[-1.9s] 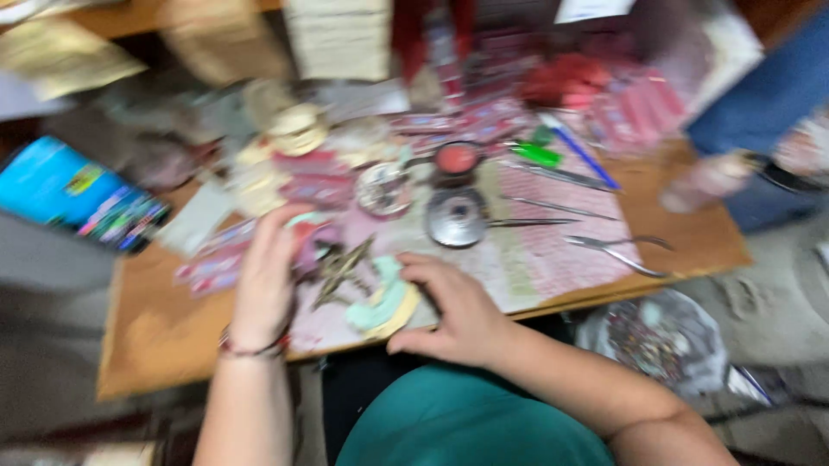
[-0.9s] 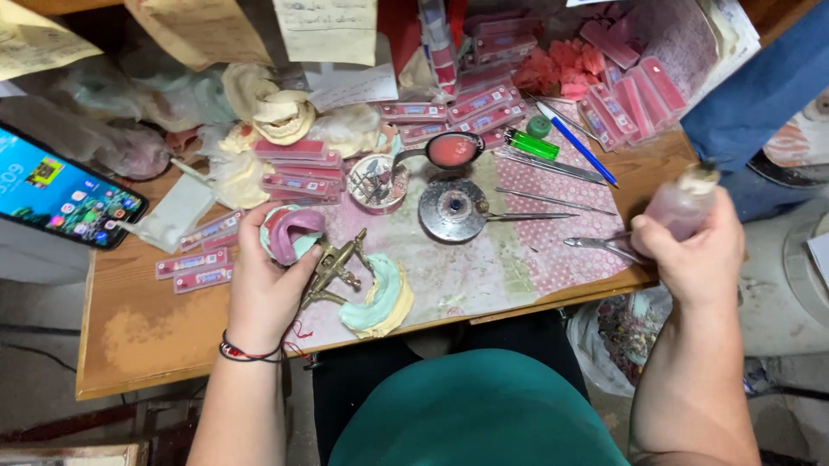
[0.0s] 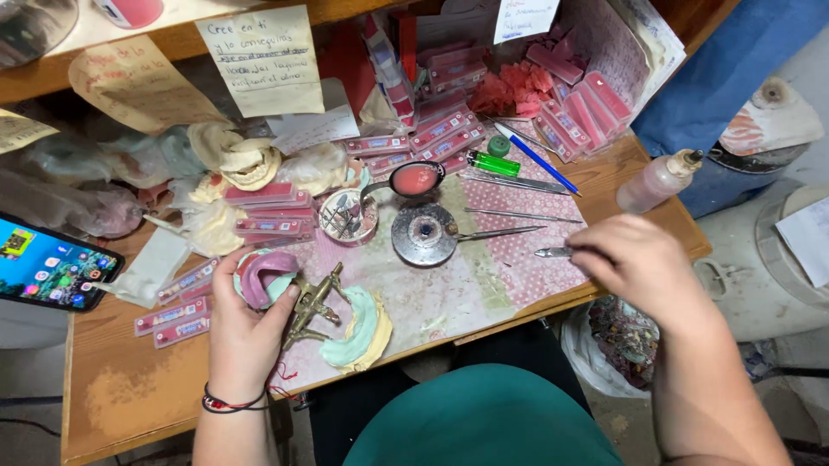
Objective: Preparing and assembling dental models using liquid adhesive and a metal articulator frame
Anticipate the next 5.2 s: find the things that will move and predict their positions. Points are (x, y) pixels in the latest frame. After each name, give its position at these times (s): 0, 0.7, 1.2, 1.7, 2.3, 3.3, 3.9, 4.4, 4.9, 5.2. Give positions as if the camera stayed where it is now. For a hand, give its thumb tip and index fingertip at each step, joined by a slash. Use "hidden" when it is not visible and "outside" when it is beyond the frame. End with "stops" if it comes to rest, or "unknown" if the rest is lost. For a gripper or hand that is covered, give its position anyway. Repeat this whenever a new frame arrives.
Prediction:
brass articulator with dental models: (311, 303) (312, 303) (312, 302) (314, 301) (342, 300) (364, 310) (375, 330) stops
translucent plastic squeeze bottle: (655, 183) (655, 183) (655, 183) (661, 183) (470, 264) stops
metal pliers: (570, 251) (553, 207) (538, 168) stops
blue ballpoint pen: (538, 159) (513, 136) (529, 140) stops
left hand: (292, 293)/(249, 254) (295, 291)/(251, 252) (295, 290)/(249, 250) (299, 285)/(250, 249) (332, 278)/(308, 219) (351, 287)/(330, 234) (368, 301)/(348, 255) (376, 300)/(359, 249) stops
right hand: (570, 258)/(570, 243) (531, 166)/(541, 161) (534, 177)/(522, 168) (629, 192)/(680, 175) (477, 269)/(482, 241) (479, 261)/(476, 245) (483, 260)/(481, 243) (480, 263)/(482, 242) stops

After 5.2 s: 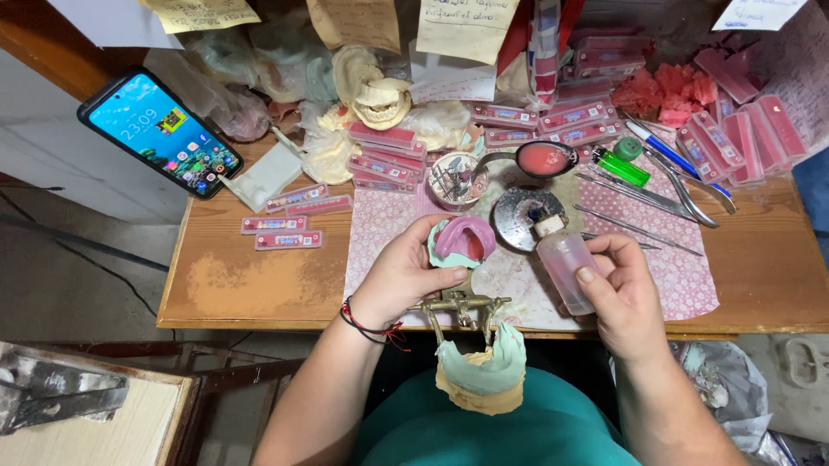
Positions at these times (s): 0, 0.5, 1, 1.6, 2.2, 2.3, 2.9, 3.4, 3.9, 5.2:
right hand: (584, 272)/(590, 249) (583, 271)/(589, 249) (603, 272)/(608, 250) (589, 272)/(594, 250) (587, 271)/(591, 250) stops

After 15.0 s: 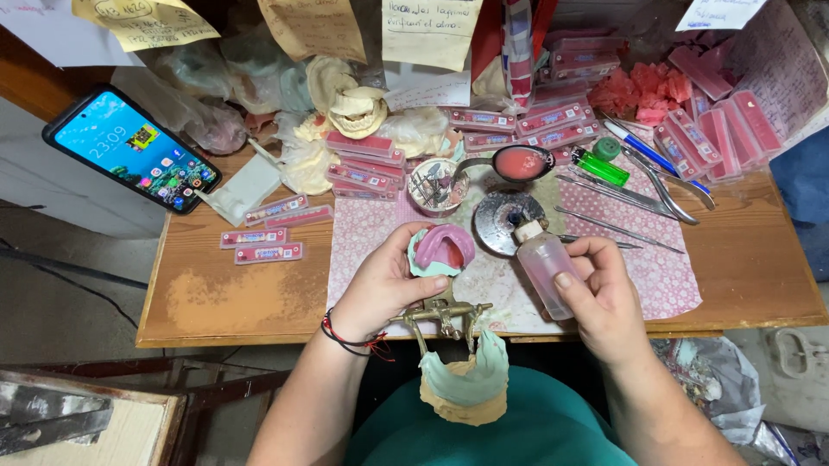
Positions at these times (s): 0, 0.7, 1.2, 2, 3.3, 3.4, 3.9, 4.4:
brass articulator with dental models: (444, 309) (440, 318) (436, 324) (434, 321) (430, 316) (431, 315) stops
translucent plastic squeeze bottle: (547, 271) (548, 286) (493, 297) (505, 288) (522, 294) (536, 285) (545, 273) (542, 272)
left hand: (445, 279)/(436, 226) (453, 289)/(447, 230) (456, 293)/(450, 233) (452, 294)/(449, 234) (438, 288)/(438, 232) (440, 285)/(434, 228) stops
right hand: (561, 280)/(569, 254) (548, 325)/(557, 251) (481, 336)/(492, 270) (498, 320)/(509, 264) (514, 320)/(525, 271) (530, 302)/(537, 260) (565, 270)/(563, 249) (564, 268)/(557, 249)

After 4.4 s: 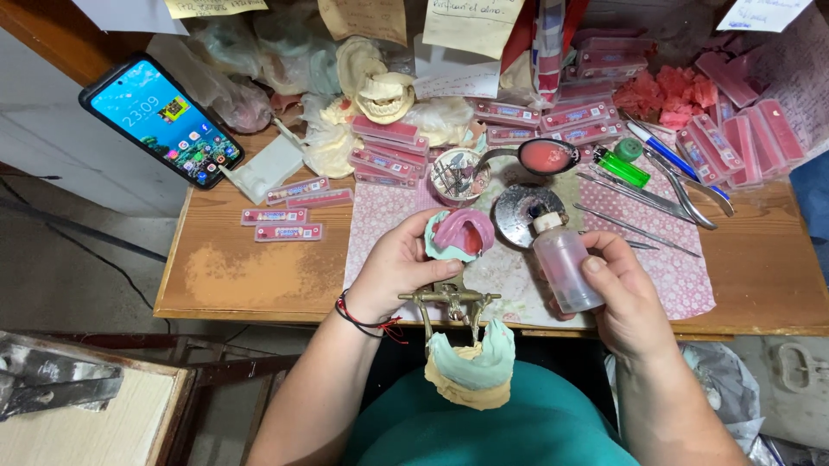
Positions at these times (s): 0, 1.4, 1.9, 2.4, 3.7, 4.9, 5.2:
translucent plastic squeeze bottle: (565, 264) (521, 265) (530, 270) (531, 290) (567, 263) (505, 282) (503, 282)
right hand: (589, 261)/(580, 243) (517, 301)/(531, 239) (528, 299)/(540, 247) (530, 311)/(536, 267) (586, 265)/(585, 243) (502, 317)/(510, 261) (501, 313)/(507, 262)

